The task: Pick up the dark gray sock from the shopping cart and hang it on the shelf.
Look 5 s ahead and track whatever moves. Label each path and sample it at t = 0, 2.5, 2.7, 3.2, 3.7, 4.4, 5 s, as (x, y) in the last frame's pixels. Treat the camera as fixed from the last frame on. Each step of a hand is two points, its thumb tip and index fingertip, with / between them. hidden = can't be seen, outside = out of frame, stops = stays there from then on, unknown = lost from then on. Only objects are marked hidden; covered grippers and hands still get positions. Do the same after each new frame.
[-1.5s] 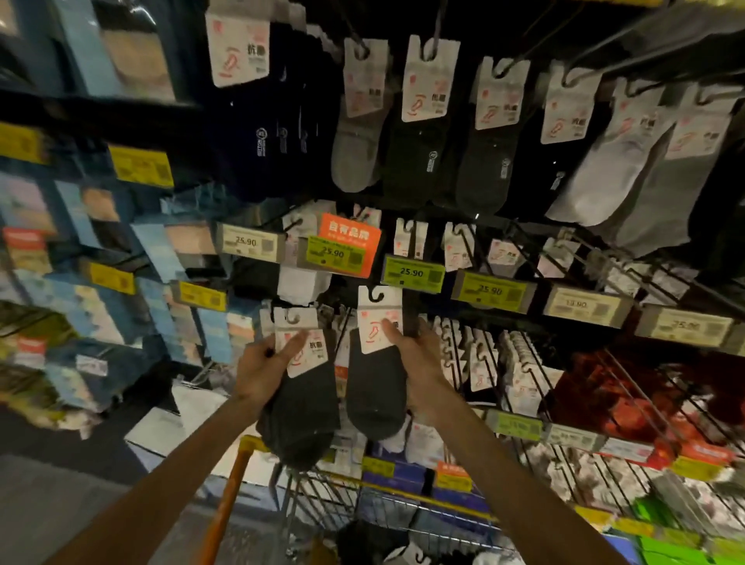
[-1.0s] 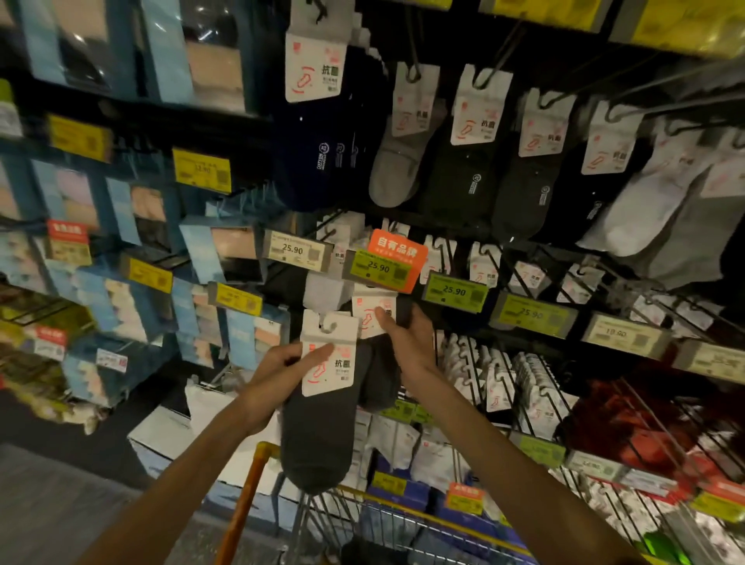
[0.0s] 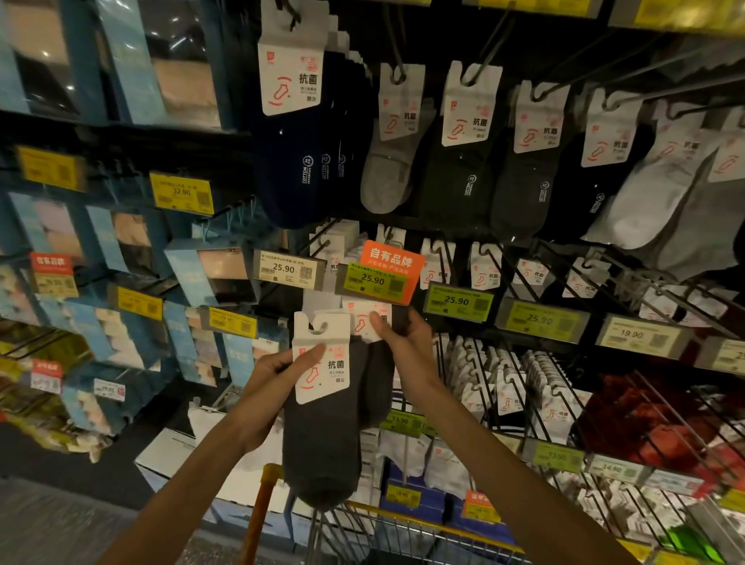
dark gray sock pair with white tag: (322, 416) (361, 378) (359, 391) (356, 423) (363, 385) (363, 368) (364, 368)
dark gray sock pair with white tag: hidden hidden hidden hidden (301, 423) (311, 411) (310, 413)
left hand: (319, 354)/(328, 355) (366, 322)/(367, 327) (364, 335)/(364, 340) (365, 363)/(363, 364) (340, 375)/(330, 374) (338, 359)/(331, 360) (338, 359)/(329, 361)
right hand: (372, 318)/(377, 306) (390, 311)/(382, 315) (384, 324)/(374, 322) (378, 366)/(380, 364) (377, 323)/(379, 317) (376, 306)/(382, 291) (366, 300)/(372, 287)

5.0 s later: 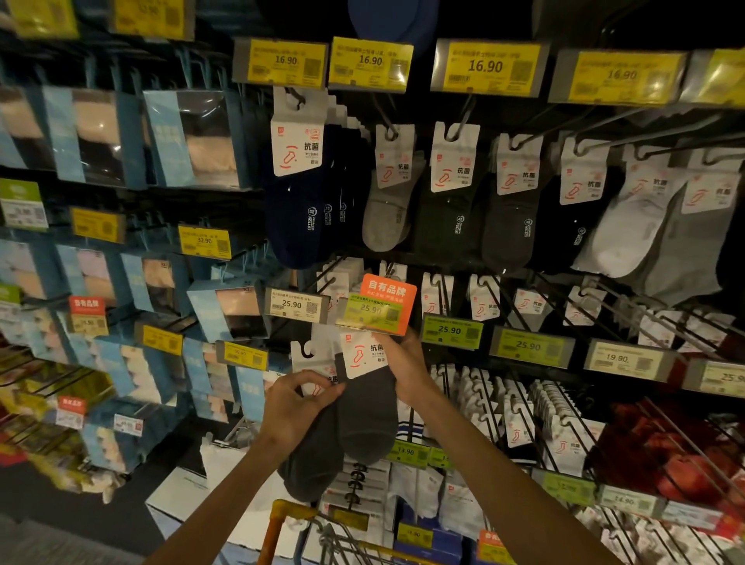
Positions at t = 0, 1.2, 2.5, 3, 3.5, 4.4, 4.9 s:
dark gray sock pair with white tag: (315, 439) (310, 429) (349, 411) (365, 388) (367, 391) (358, 404) (354, 394)
left hand: (341, 387)/(333, 389) (335, 378)/(326, 382) (361, 376)/(361, 369) (379, 348)/(366, 331) (377, 349)/(376, 337) (364, 374)/(358, 373) (359, 355)/(357, 354)
right hand: (368, 331)/(373, 319) (385, 318)/(385, 321) (380, 334)/(372, 343) unknown

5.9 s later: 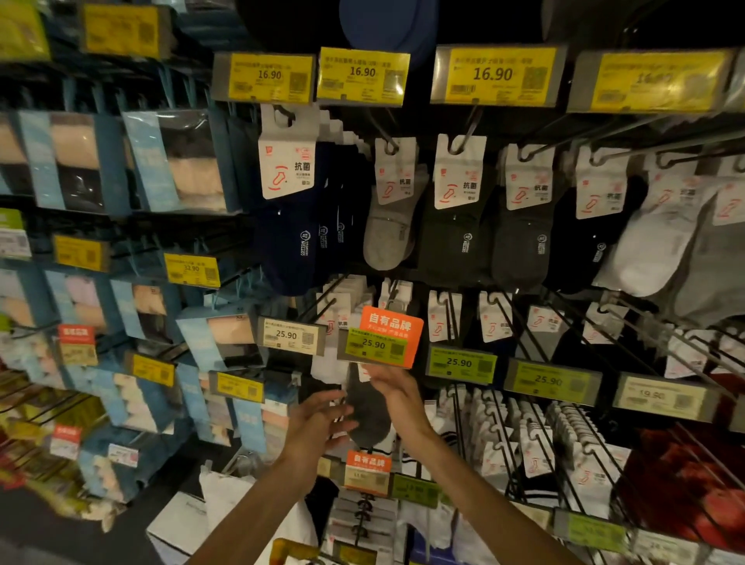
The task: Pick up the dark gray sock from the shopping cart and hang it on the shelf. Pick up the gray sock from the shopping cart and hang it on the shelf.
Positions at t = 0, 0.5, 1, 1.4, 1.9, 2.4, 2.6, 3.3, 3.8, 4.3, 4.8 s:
dark gray sock pair with white tag: (367, 405) (373, 386) (378, 368) (382, 356) (382, 356) hidden hidden hidden hidden hidden hidden
left hand: (342, 410)/(346, 398) (347, 397)/(354, 385) (358, 391)/(366, 379) (360, 448)/(376, 441) outside outside outside outside outside outside outside
right hand: (373, 382)/(365, 373) (412, 386)/(412, 397) (413, 389)/(415, 397) (427, 466)/(419, 447) outside outside outside outside outside outside outside

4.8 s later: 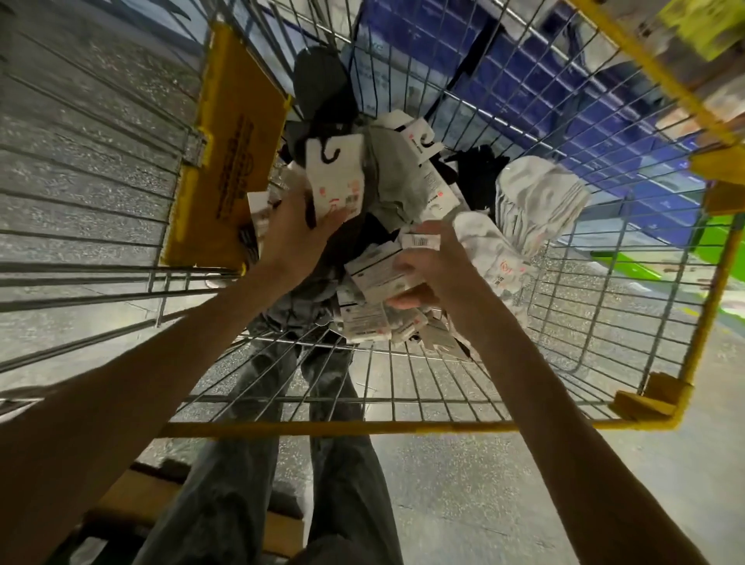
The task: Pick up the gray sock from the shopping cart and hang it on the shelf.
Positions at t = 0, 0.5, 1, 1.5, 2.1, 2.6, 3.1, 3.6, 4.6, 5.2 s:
dark gray sock pair with white tag: (338, 224) (305, 271) hidden hidden hidden hidden hidden hidden hidden hidden
light gray sock pair with white tag: (382, 273) (355, 260) (346, 275) (350, 277) (352, 275) (354, 275) (328, 213) hidden hidden hidden
light gray sock pair with white tag: hidden hidden (416, 260) (417, 257) (408, 254) (403, 254) (442, 252) hidden hidden hidden
left hand: (342, 211)/(326, 186) (364, 202)/(361, 190) (354, 255)/(330, 209) (355, 255)/(328, 208) (355, 257)/(333, 222) (359, 259)/(343, 223) (338, 200)/(311, 146) unknown
right hand: (395, 261)/(406, 240) (412, 220)/(381, 237) (404, 303)/(437, 254) (428, 278)/(443, 255) (423, 270)/(429, 246) (413, 260)/(406, 255) (493, 252)/(476, 249) unknown

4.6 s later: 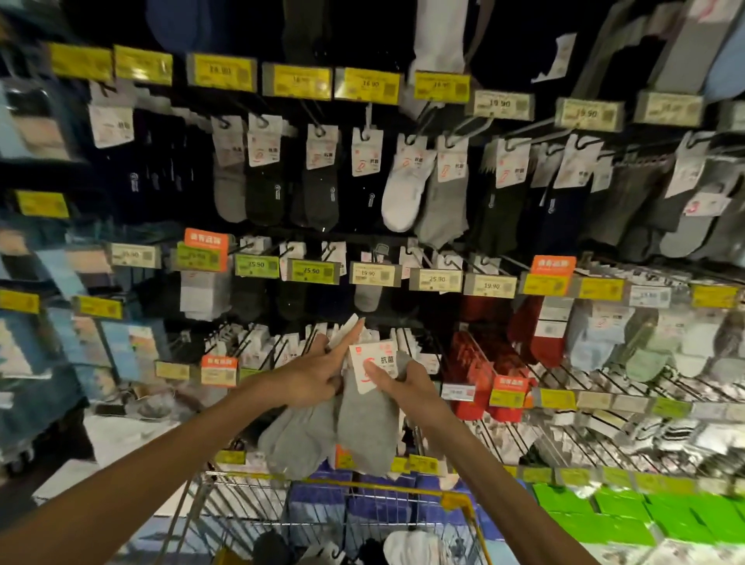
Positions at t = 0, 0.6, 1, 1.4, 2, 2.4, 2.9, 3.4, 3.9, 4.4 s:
dark gray sock pair with white tag: hidden (268, 412) (298, 393) (300, 362) (305, 354) (295, 356) (299, 353) (290, 357) (300, 354) (296, 354)
light gray sock pair with white tag: (305, 422) (310, 390) (333, 372) (332, 348) (336, 339) (328, 341) stops
light gray sock pair with white tag: (370, 405) (350, 369) (372, 348) (377, 318) (376, 306) (366, 308) stops
left hand: (338, 375)/(365, 316) (330, 356)/(346, 343) (340, 351)/(352, 334) (341, 329)/(352, 316) (342, 321)/(356, 305) (336, 318)/(350, 304) (340, 319)/(353, 303) (333, 326)/(347, 309) (342, 320)/(353, 301) (338, 320)/(348, 302)
right hand: (369, 365)/(365, 364) (367, 341)/(374, 346) (383, 327)/(386, 333) (373, 304)/(377, 302) (371, 291)/(374, 291) (368, 292)/(373, 287) (375, 292)/(380, 287) (369, 291)/(372, 290) (373, 290)/(381, 281) (371, 290)/(379, 281)

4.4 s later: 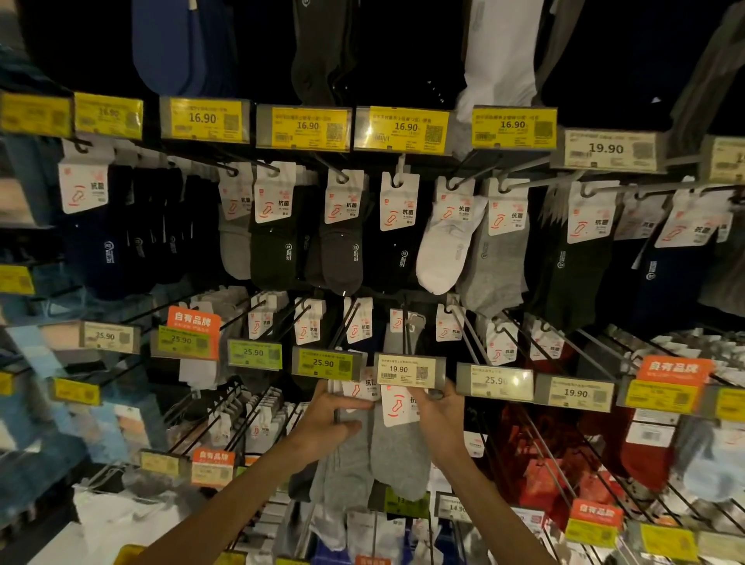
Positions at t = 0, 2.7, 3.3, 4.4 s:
dark gray sock pair with white tag: (300, 482) hidden (354, 503) (340, 505)
light gray sock pair with white tag: (347, 454) (368, 437) (400, 476) (397, 488)
light gray sock pair with white tag: (402, 436) (404, 338) stops
left hand: (359, 426)/(373, 404) (368, 423)/(383, 399) (401, 452)/(376, 388) (394, 460)/(390, 432)
right hand: (403, 386)/(415, 373) (414, 386)/(400, 378) (394, 435)/(415, 415) (401, 404)/(398, 413)

